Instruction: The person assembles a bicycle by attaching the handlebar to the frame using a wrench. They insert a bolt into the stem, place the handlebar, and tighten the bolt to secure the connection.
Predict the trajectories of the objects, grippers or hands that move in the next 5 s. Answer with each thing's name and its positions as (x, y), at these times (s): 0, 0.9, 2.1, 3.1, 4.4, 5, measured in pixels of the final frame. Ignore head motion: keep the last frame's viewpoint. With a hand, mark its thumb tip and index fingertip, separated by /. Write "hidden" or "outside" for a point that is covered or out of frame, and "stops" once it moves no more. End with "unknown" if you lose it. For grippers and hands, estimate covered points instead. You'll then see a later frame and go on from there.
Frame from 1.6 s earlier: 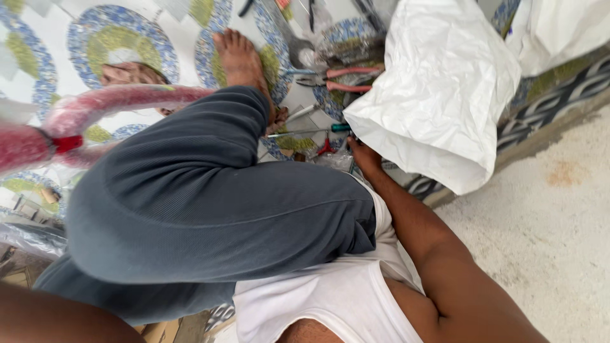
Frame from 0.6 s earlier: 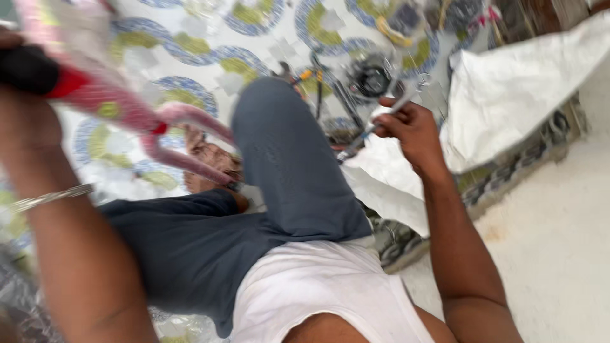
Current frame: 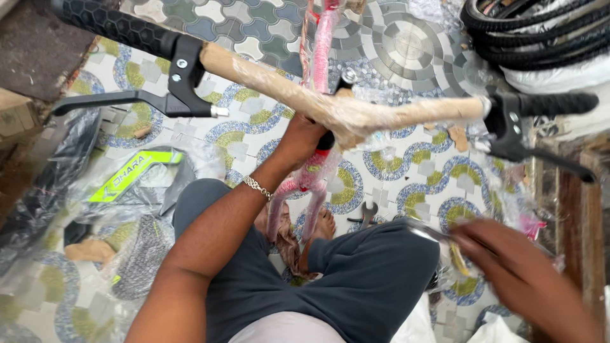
pink bicycle frame with fork and handlebar: (329, 124) (319, 127) (328, 113) (329, 122) (348, 122) (347, 116)
silver ring wrench: (434, 234) (332, 45) (378, 62) (372, 24) (400, 69) (390, 28)
left hand: (335, 118)/(340, 108) (319, 130)/(324, 114) (324, 115)/(330, 100) (328, 125)/(333, 111) (345, 123)/(347, 103) (341, 120)/(346, 102)
right hand: (471, 239)/(464, 226) (318, 42)/(328, 45) (368, 44)/(379, 65) (350, 59)/(361, 53) (404, 85)/(389, 65) (376, 45)/(384, 40)

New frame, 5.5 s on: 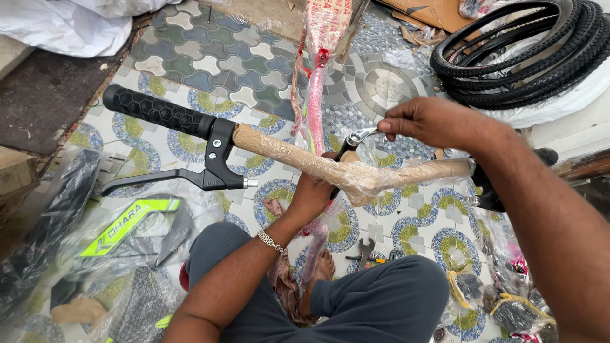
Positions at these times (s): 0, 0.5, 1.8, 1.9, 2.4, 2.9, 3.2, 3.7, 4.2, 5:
pink bicycle frame with fork and handlebar: (345, 173) (344, 169) (344, 157) (342, 158) (341, 158) (341, 157) (343, 158) (342, 151) (352, 162) (347, 157)
silver ring wrench: (386, 130) (448, 154) (343, 89) (343, 90) (340, 70) (345, 84) (348, 85) (388, 116) (349, 80) (344, 75)
left hand: (339, 175)/(341, 161) (340, 169)/(342, 159) (322, 170)/(336, 138) (316, 162)/(334, 121) (315, 165)/(342, 111) (318, 161)/(339, 113) (322, 165)/(341, 113) (324, 158)/(339, 109) (327, 157)/(349, 116) (328, 157)/(350, 113)
right hand: (381, 129)/(386, 134) (463, 189)/(465, 176) (348, 86)/(340, 82) (342, 85)/(337, 82) (331, 79)/(329, 78) (339, 89)/(338, 83) (343, 106)/(343, 81) (375, 121)/(392, 126) (339, 67)/(351, 80) (340, 84)/(335, 75)

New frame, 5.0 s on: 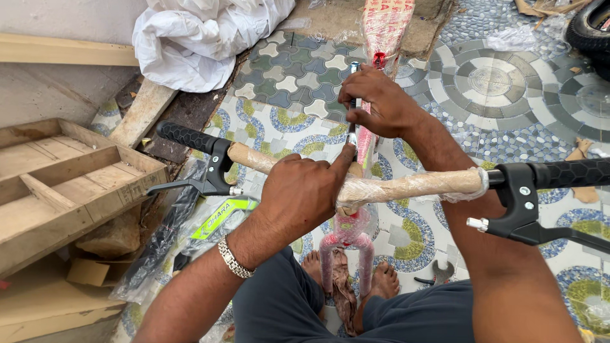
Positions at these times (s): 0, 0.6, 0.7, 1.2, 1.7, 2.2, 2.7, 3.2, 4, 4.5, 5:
pink bicycle frame with fork and handlebar: (353, 188) (346, 181) (348, 180) (355, 186) (357, 178) (355, 178) (359, 181) (356, 191) (343, 183) stops
silver ring wrench: (355, 105) (394, 126) (400, 137) (383, 115) (348, 106) (355, 111) (354, 108) (359, 118) (402, 140) (353, 119) (362, 121)
left hand: (333, 188)/(349, 144) (337, 187)/(340, 139) (337, 184)/(341, 139) (338, 186)/(352, 140) (335, 182)/(350, 137) (331, 185)/(350, 135) (333, 185)/(353, 139) (335, 189)/(350, 146) (334, 174)/(332, 156) (327, 175)/(325, 152) (321, 175)/(325, 151)
right hand: (345, 116)/(351, 106) (382, 132)/(411, 125) (390, 143)/(425, 141) (379, 95)/(387, 103) (345, 93)/(349, 99) (344, 89)/(351, 97) (346, 100)/(347, 99) (357, 123)/(365, 104) (405, 119)/(423, 144) (336, 95)/(342, 99) (352, 128)/(373, 112)

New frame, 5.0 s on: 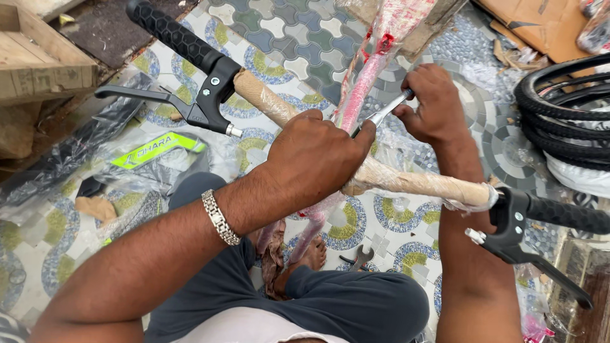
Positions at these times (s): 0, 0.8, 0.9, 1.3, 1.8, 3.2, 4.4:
pink bicycle frame with fork and handlebar: (364, 173) (366, 177) (369, 177) (378, 181) (393, 186) (383, 161) (406, 186)
silver ring wrench: (398, 101) (427, 139) (428, 144) (436, 120) (401, 103) (436, 115) (416, 103)
left hand: (346, 152)/(361, 125) (355, 157)/(367, 134) (356, 163)/(368, 135) (360, 166)/(380, 143) (367, 168)/(397, 137) (368, 149)/(386, 127) (382, 166)/(415, 136)
right hand: (389, 106)/(411, 95) (399, 140)/(441, 158) (400, 146)/(441, 166) (443, 101)/(443, 124) (401, 75)/(402, 84) (438, 97)/(455, 124) (412, 72)/(420, 72)

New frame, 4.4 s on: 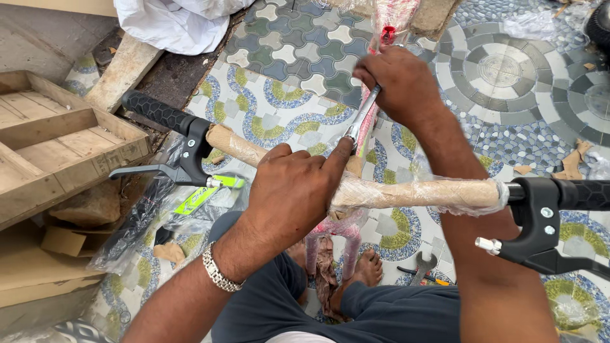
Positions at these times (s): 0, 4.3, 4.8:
pink bicycle frame with fork and handlebar: (350, 191) (300, 180) (344, 137)
left hand: (321, 176)/(345, 139) (298, 152)/(299, 136) (310, 243)/(304, 202)
right hand: (352, 75)/(364, 73) (340, 216)/(355, 192) (328, 226)/(339, 223)

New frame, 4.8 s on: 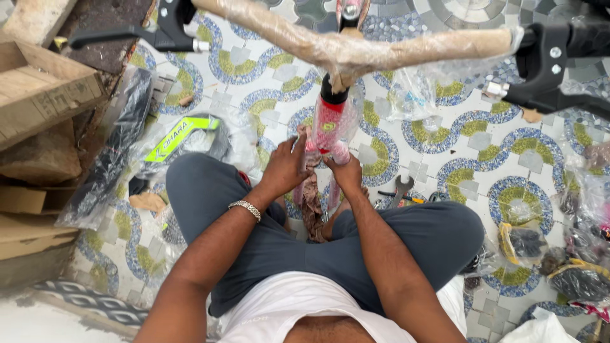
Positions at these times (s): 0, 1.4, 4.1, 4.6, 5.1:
pink bicycle frame with fork and handlebar: (341, 62) (362, 128) (339, 129) (382, 162) (331, 126)
left hand: (310, 175)/(302, 133) (413, 106)/(399, 28) unknown
right hand: (324, 159)/(334, 156) (353, 62)/(349, 70) (366, 148)/(372, 126) (335, 168)/(347, 151) (317, 217)/(316, 214)

